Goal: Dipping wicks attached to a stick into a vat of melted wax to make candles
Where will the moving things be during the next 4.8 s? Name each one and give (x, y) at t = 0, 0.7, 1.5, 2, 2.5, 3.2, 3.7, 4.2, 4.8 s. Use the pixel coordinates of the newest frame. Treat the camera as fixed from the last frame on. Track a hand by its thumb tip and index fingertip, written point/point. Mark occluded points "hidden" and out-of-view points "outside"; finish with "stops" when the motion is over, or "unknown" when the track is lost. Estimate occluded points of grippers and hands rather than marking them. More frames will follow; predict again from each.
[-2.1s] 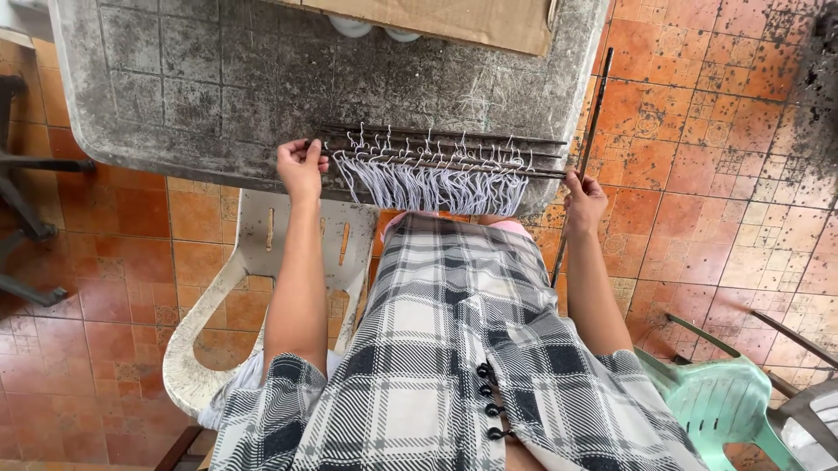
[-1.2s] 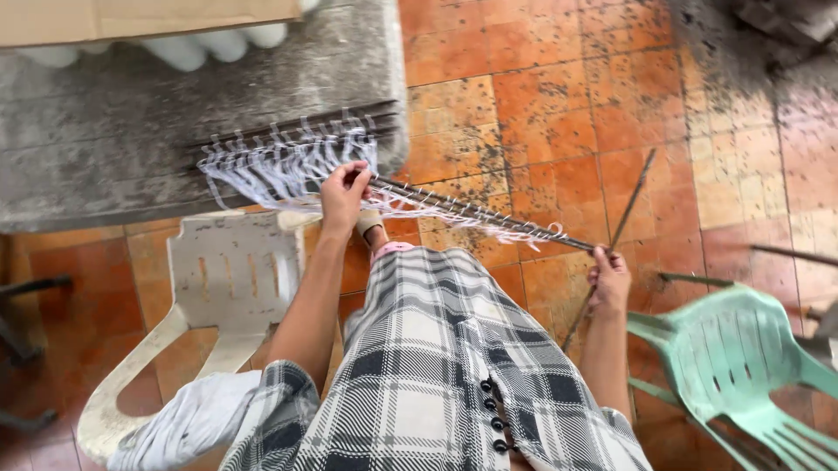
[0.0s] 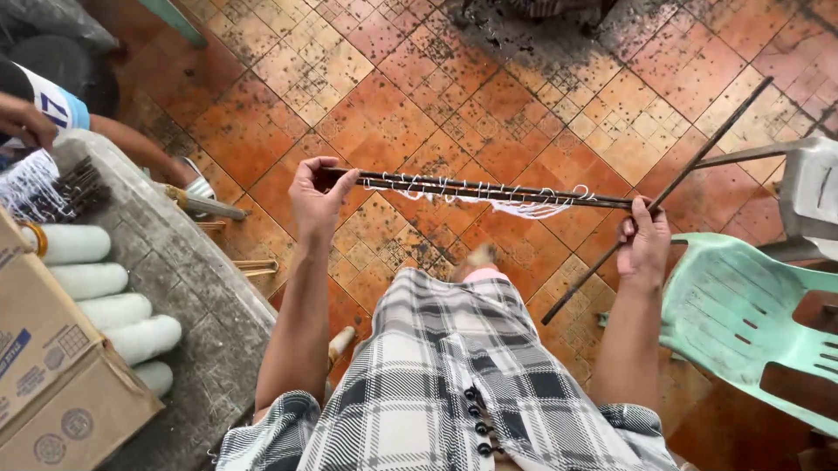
wooden rod with white wicks: (482, 187) (551, 33) outside outside outside outside outside outside outside
wooden rod with white wicks: (482, 195) (550, 41) outside outside outside outside outside outside outside
bare wooden stick: (657, 201) outside outside outside outside outside outside outside outside
left hand: (356, 171)/(335, 162) outside outside outside unknown
right hand: (636, 200)/(641, 199) outside outside outside outside outside outside outside outside

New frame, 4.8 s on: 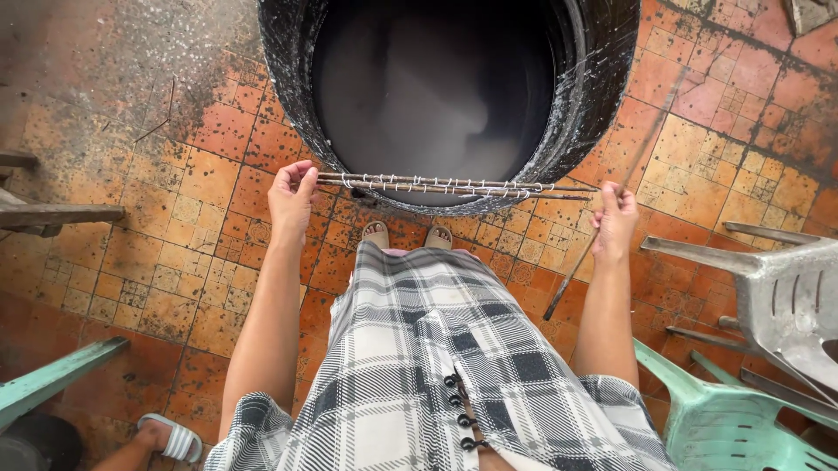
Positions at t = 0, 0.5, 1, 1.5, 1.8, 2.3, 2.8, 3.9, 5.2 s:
wooden rod with white wicks: (456, 182) (454, 182) (448, 181) (448, 181) (448, 181) (448, 181) (454, 177) (458, 202) (470, 88)
wooden rod with white wicks: (456, 190) (456, 190) (449, 187) (449, 187) (449, 187) (449, 187) (449, 187) (447, 184) (453, 173)
bare wooden stick: (617, 196) (634, 169) (604, 157) (605, 170) (615, 199) (502, 218) (522, 222) (484, 191) (496, 181)
left hand: (314, 170)/(308, 164) (314, 193)/(321, 190) (522, 341)/(541, 323) outside/(791, 452) (529, 399)/(527, 390) (243, 264)/(247, 246) (293, 179)/(295, 173) (420, 175)/(421, 169) (416, 65)/(415, 59)
right hand: (606, 186)/(610, 189) (620, 178)/(621, 174) (594, 165)/(595, 155) (596, 181)/(601, 169) (604, 194)/(607, 180) (493, 212)/(500, 199) (513, 229)/(515, 222) (450, 171)/(466, 191) (454, 166)/(469, 185)

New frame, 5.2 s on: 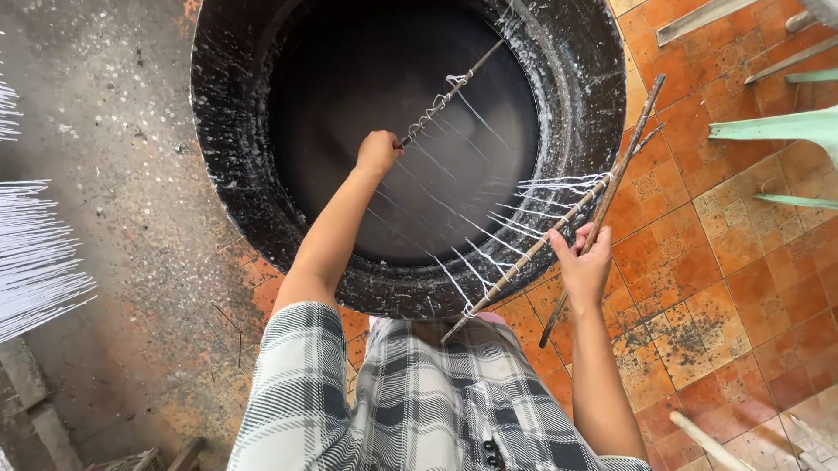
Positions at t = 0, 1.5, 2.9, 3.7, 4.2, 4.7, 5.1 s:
wooden rod with white wicks: (435, 107) (426, 95) (423, 102) (421, 129) (451, 140) (449, 122) (454, 112)
wooden rod with white wicks: (553, 233) (564, 220) (559, 231) (556, 276) stops
bare wooden stick: (602, 212) (610, 201) (602, 211) (624, 130) (540, 183) (575, 161) (587, 158)
left hand: (400, 154)/(394, 149) (392, 146)/(388, 141) (394, 148)/(389, 144) (422, 206)/(422, 209) (468, 229)/(466, 219) (467, 220)/(465, 213) (454, 221)/(443, 220)
right hand: (553, 232)/(580, 233) (559, 225)/(584, 226) (556, 231)/(580, 232) (598, 173)/(597, 169) (532, 223)/(525, 203) (560, 204)/(554, 187) (564, 196)/(564, 186)

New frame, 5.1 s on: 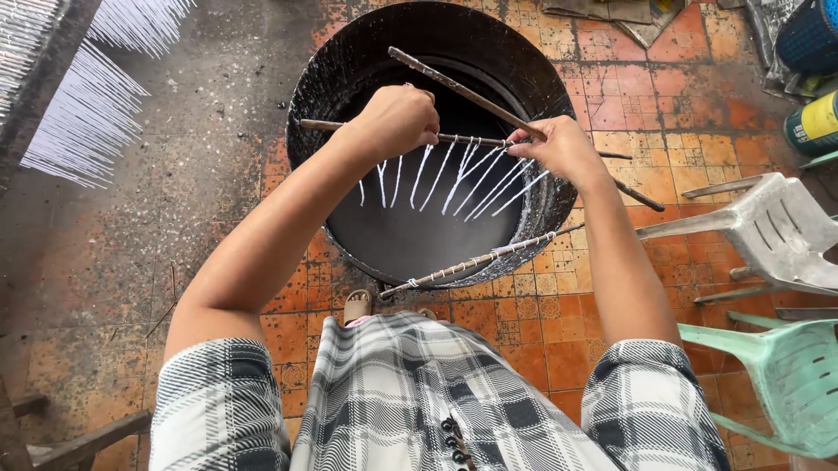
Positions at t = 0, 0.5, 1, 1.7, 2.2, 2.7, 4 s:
wooden rod with white wicks: (463, 140) (466, 137) (467, 135) (467, 123) (462, 124) (465, 118) (460, 95)
bare wooden stick: (529, 130) (532, 128) (535, 125) (555, 120) (508, 114) (638, 157) (594, 233)
left hand: (438, 139)/(432, 136) (416, 133)/(420, 116) (387, 132)/(393, 112) (346, 106)/(350, 101) (345, 105)/(351, 101) (334, 108)/(342, 103) (314, 99)/(325, 95)
right hand: (510, 152)/(512, 148) (510, 151)/(513, 145) (510, 150)/(514, 142) (530, 146)/(529, 127) (490, 134)/(488, 126) (621, 164)/(611, 151) (590, 228)/(589, 216)

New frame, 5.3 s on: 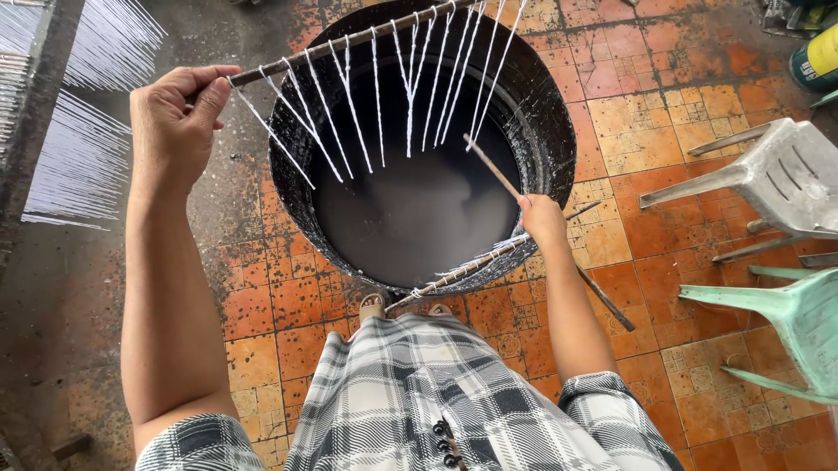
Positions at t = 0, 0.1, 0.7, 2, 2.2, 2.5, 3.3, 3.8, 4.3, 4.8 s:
wooden rod with white wicks: (380, 30) (378, 18) (378, 35) (384, 36) (383, 37) (382, 36) (361, 37) (374, 54) (376, 59) (373, 52)
bare wooden stick: (543, 225) (548, 233) (573, 192) (559, 154) (556, 157) (566, 174) (528, 222) (552, 219) (524, 215) (514, 230)
left hand: (223, 81)/(238, 72) (218, 78)/(233, 70) (217, 95)/(232, 87) (222, 99)/(236, 89) (223, 99)/(236, 90) (220, 102)/(234, 91) (211, 103)/(226, 92) (230, 113)/(241, 104) (233, 121)/(244, 109) (223, 119)/(235, 107)
right hand: (524, 199)/(516, 211) (515, 204)/(514, 208) (552, 172)/(552, 160) (551, 147)/(557, 130) (546, 148)/(551, 132) (559, 171)/(563, 153) (492, 193)/(494, 195) (521, 207)/(524, 190) (489, 190)/(494, 183) (472, 207)/(474, 212)

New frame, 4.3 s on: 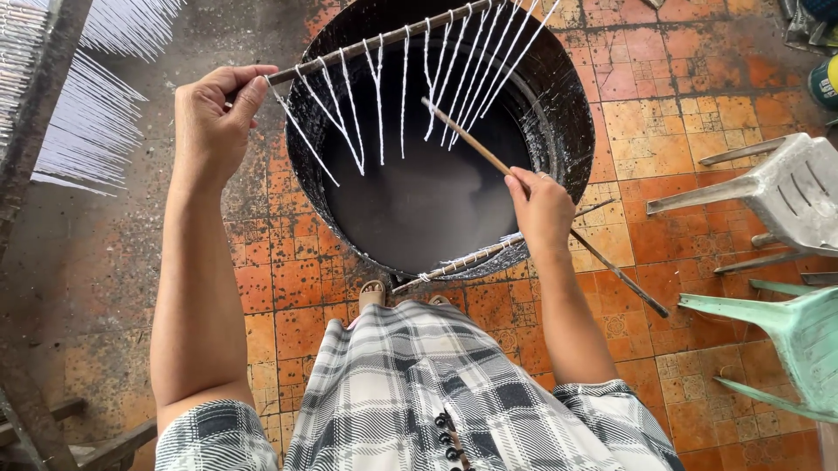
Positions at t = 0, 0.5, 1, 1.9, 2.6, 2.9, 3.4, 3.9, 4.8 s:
wooden rod with white wicks: (412, 29) (411, 20) (411, 29) (402, 23) (399, 26) (397, 17) (398, 26) (403, 32) (403, 24)
bare wooden stick: (542, 204) (528, 221) (560, 188) (525, 234) (544, 213) (532, 216) (517, 203) (499, 185) (506, 232)
left hand: (264, 81)/(275, 71) (255, 78)/(267, 67) (257, 85)/(269, 76) (247, 81)/(261, 73) (242, 86)/(258, 77) (239, 82)/(253, 71) (253, 86)/(264, 79) (260, 90)/(273, 84) (260, 85)/(276, 78)
right hand: (509, 176)/(514, 170) (488, 195)/(488, 200) (539, 177)/(544, 157) (482, 210)/(483, 215) (509, 180)/(512, 179) (492, 193)/(493, 197) (499, 194)/(497, 179) (476, 173)/(480, 158) (460, 213)/(463, 210)

